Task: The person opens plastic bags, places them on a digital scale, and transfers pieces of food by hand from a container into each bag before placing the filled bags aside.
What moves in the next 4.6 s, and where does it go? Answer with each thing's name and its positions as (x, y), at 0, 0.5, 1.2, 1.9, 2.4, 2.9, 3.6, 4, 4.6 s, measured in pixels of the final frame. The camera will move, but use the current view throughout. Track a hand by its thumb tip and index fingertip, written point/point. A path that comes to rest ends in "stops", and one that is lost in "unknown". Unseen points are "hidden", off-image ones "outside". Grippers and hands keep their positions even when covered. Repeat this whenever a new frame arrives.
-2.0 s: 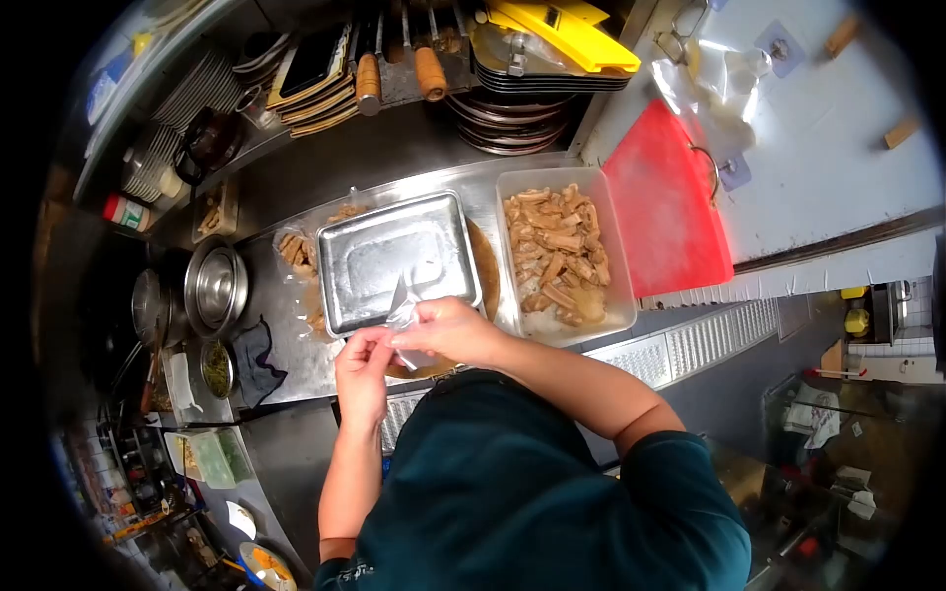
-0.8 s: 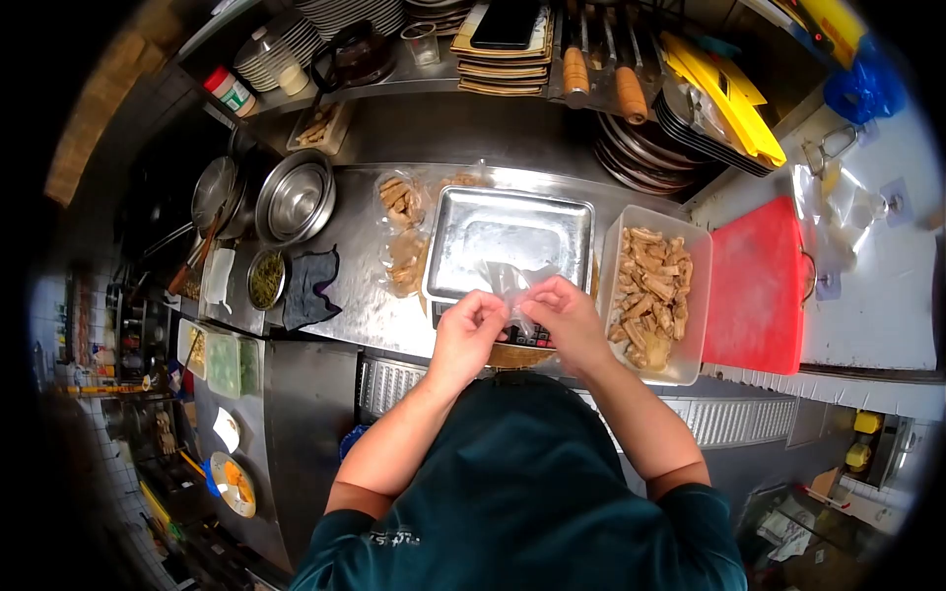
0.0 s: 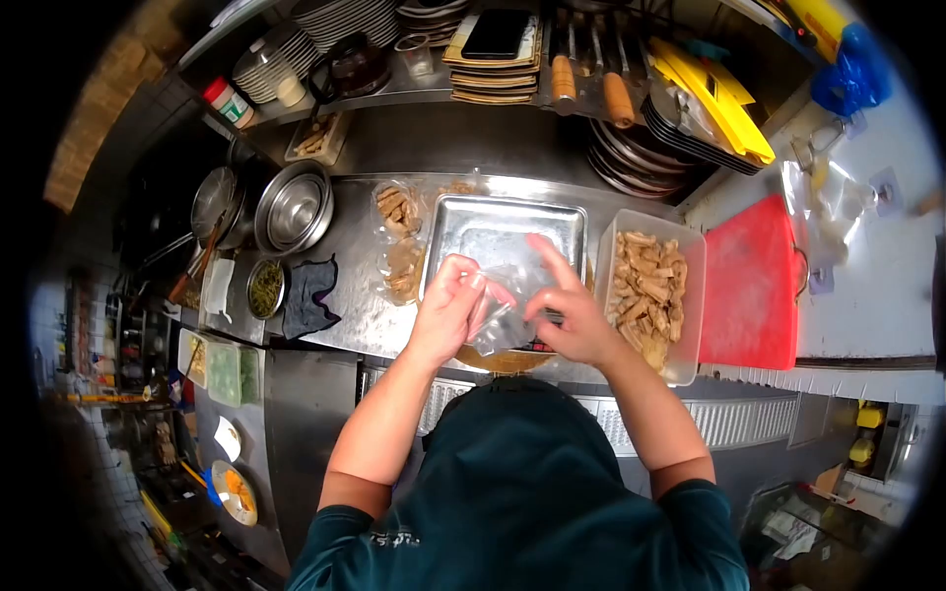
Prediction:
clear plastic bag: (506, 307) (512, 286) (504, 290) (507, 287) (504, 289) (502, 287) (512, 289) (506, 271) (503, 272)
handful of cooked meat pieces: hidden hidden hidden hidden (625, 342) (622, 342) (517, 288) (517, 280) (514, 276)
left hand: (477, 275)/(481, 276) (461, 297)/(485, 281) (479, 304)/(475, 265) (486, 299)/(477, 263) (481, 303)/(476, 265) (479, 306)/(472, 265) (492, 319)/(480, 261) (487, 308)/(479, 244) (471, 302)/(461, 242)
right hand: (541, 306)/(535, 305) (551, 284)/(553, 261) (633, 349)/(640, 338) (633, 365)/(645, 353) (625, 354)/(621, 336) (619, 355)/(618, 341) (527, 305)/(530, 273) (526, 286)/(529, 259) (651, 310)/(651, 293)

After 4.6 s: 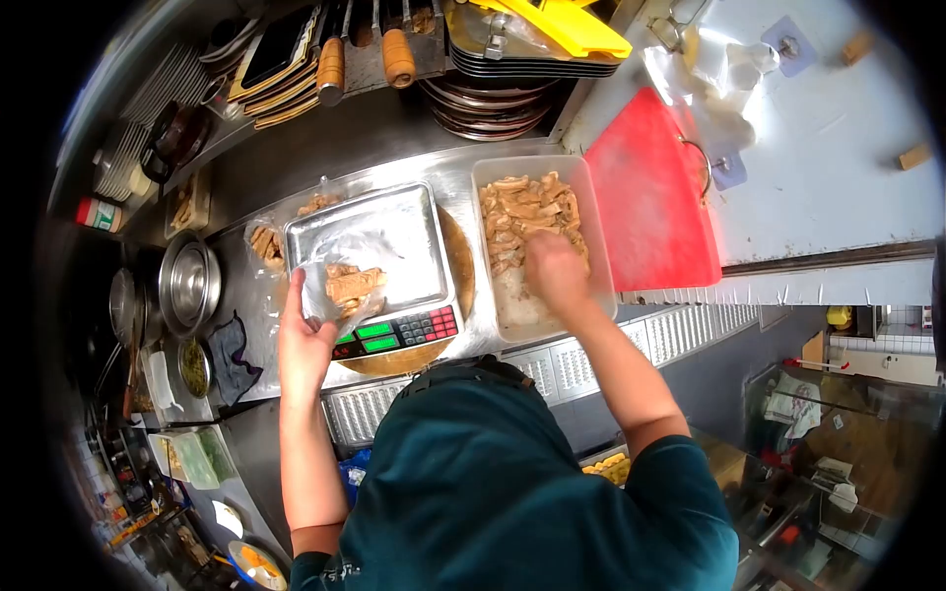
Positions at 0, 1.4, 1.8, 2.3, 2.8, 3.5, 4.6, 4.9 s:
handful of cooked meat pieces: hidden (510, 248) (388, 255) (338, 268) (341, 268) (341, 268) (341, 268) hidden
long cooked meat strip: hidden hidden hidden hidden (570, 212) (571, 201) (372, 273) (336, 263)
right hand: (535, 259)/(528, 242) (505, 259)/(513, 235) (355, 276)/(362, 252) (357, 300)/(353, 263) (573, 241)/(568, 226) (598, 192)/(593, 179) (368, 287)/(360, 268) (338, 277)/(340, 242)

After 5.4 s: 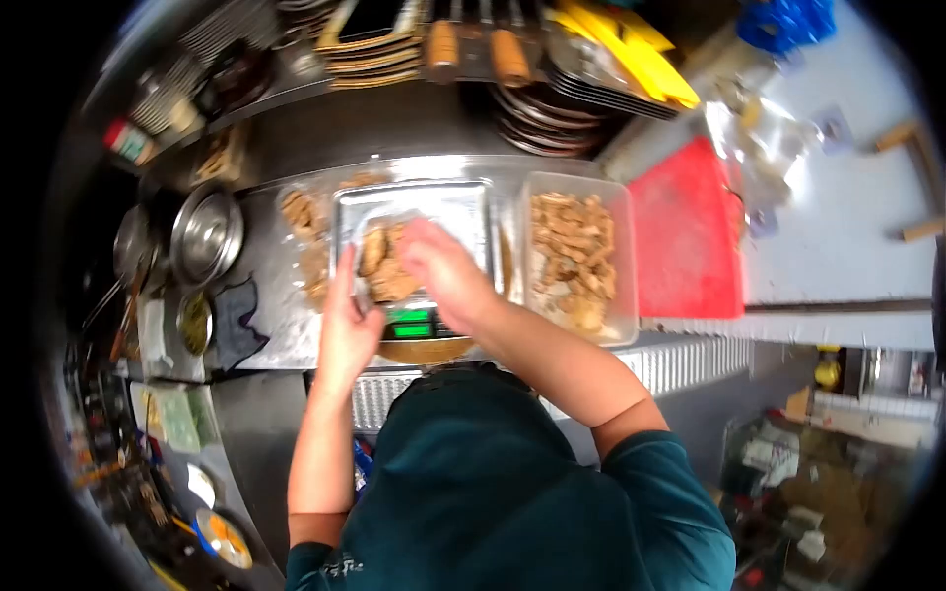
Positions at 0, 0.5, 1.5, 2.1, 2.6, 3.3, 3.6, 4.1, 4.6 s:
small cooked meat piece: hidden hidden hidden hidden hidden hidden hidden (561, 292) (400, 271)
left hand: (374, 313)/(352, 244) (377, 293)/(333, 243) (309, 334)/(273, 317) (307, 333)/(276, 315) (319, 323)/(287, 303) (326, 325)/(295, 305) (331, 323)/(302, 302) (321, 331)/(291, 311) (320, 334)/(291, 314)
right hand: (403, 252)/(393, 228) (600, 274)/(599, 265) (551, 281)/(554, 275) (585, 269)/(598, 240) (585, 308)/(591, 295) (588, 289)/(596, 290) (565, 294)/(575, 293) (552, 297)/(563, 292) (407, 275)/(410, 261)

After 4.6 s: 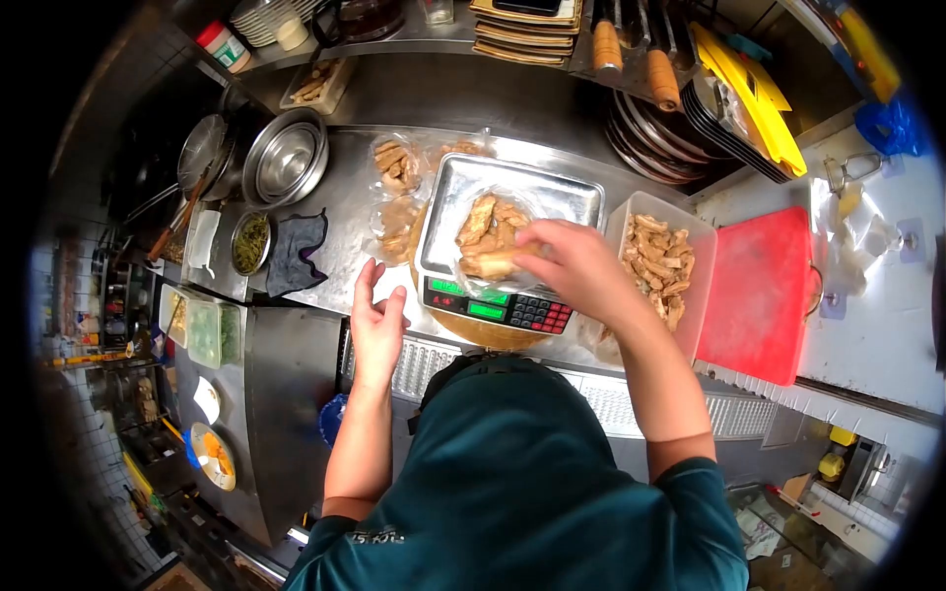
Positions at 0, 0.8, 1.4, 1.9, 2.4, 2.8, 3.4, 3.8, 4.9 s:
clear plastic bag: (495, 238) (495, 238) (499, 236) (394, 224) (333, 172) (353, 167) stops
small cooked meat piece: (514, 253) (494, 230) hidden hidden hidden hidden hidden hidden hidden
left hand: (401, 291)/(372, 262) (389, 300)/(359, 273) (477, 280)/(444, 236) (299, 251)/(289, 218) (310, 204)/(302, 186) (332, 187)/(326, 174) (341, 296)/(338, 289) (335, 281)/(334, 270) (344, 285)/(339, 267)
right hand: (522, 259)/(526, 246) (495, 239)/(495, 212) (535, 231)/(548, 196) (409, 140)/(402, 139) (317, 131)/(312, 127) (337, 166)/(338, 150) (809, 258)/(812, 245) (830, 246)/(830, 239) (733, 267)/(734, 274)

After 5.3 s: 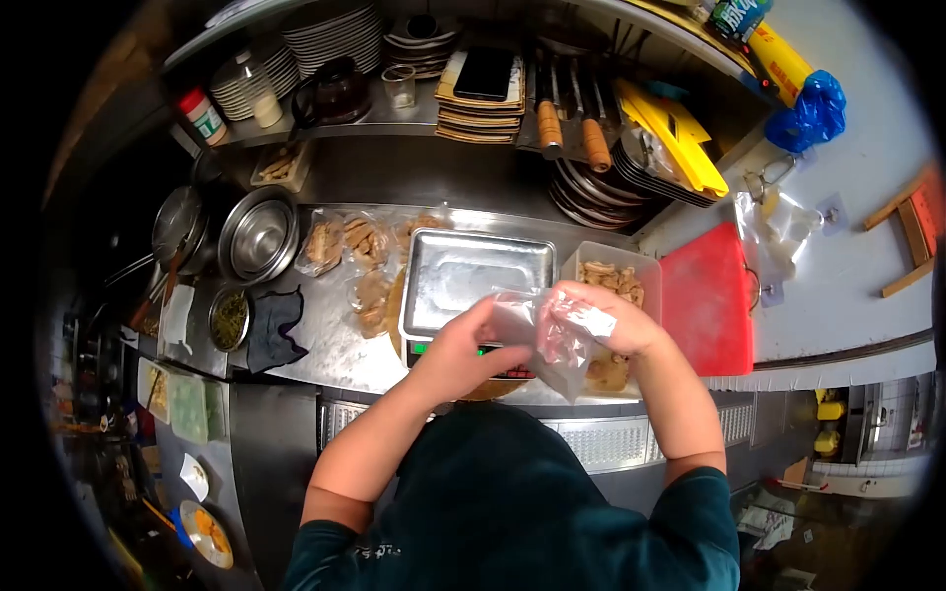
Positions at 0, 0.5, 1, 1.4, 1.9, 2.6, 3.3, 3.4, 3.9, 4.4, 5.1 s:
clear plastic bag: (553, 334) (449, 299) (465, 306) (490, 331) (486, 336) (463, 310) (498, 320) (499, 316) (455, 320) (467, 320) (463, 322)
left hand: (522, 355)/(524, 303) (417, 298)/(425, 292) (427, 318)/(398, 297) (483, 345)/(480, 333) (464, 331)/(467, 327) (407, 292)/(411, 294) (451, 340)/(472, 328) (444, 318)/(466, 293) (420, 338)/(409, 297) (434, 337)/(423, 293) (430, 341)/(421, 297)
right hand: (556, 308)/(546, 320) (496, 332)/(482, 303) (492, 315)/(492, 307) (476, 330)/(478, 325) (484, 330)/(492, 328) (521, 299)/(522, 301) (525, 326)/(532, 289) (524, 337)/(534, 293) (619, 344)/(618, 330) (574, 369)/(568, 364) (601, 385)/(601, 364)

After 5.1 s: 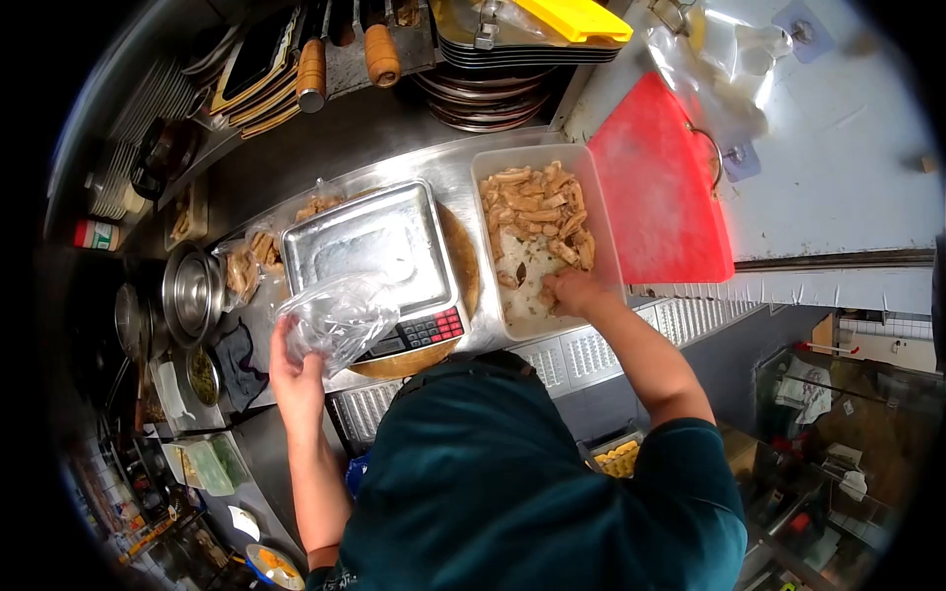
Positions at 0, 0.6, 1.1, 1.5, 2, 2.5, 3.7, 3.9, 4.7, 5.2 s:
clear plastic bag: (340, 318) (340, 319) (345, 318) (343, 318) (339, 322) (344, 318) (363, 304) (374, 296) (351, 292) (356, 287)
handful of cooked meat pieces: hidden hidden hidden hidden hidden hidden (537, 249) (526, 238) (367, 286) (367, 286)
left hand: (312, 355)/(288, 313) (314, 356)/(288, 317) (316, 355)/(292, 314) (315, 355)/(290, 315) (312, 359)/(289, 319) (317, 355)/(294, 314) (346, 343)/(308, 301) (361, 331)/(313, 296) (328, 335)/(292, 279) (329, 324)/(303, 270)
right hand: (557, 311)/(551, 286) (550, 315)/(554, 298) (543, 314)/(552, 294) (559, 265)/(578, 235) (567, 277)/(574, 259) (549, 268)/(545, 260) (534, 263)/(538, 240) (518, 261)/(501, 231) (435, 243)/(421, 222) (548, 308)/(536, 300)

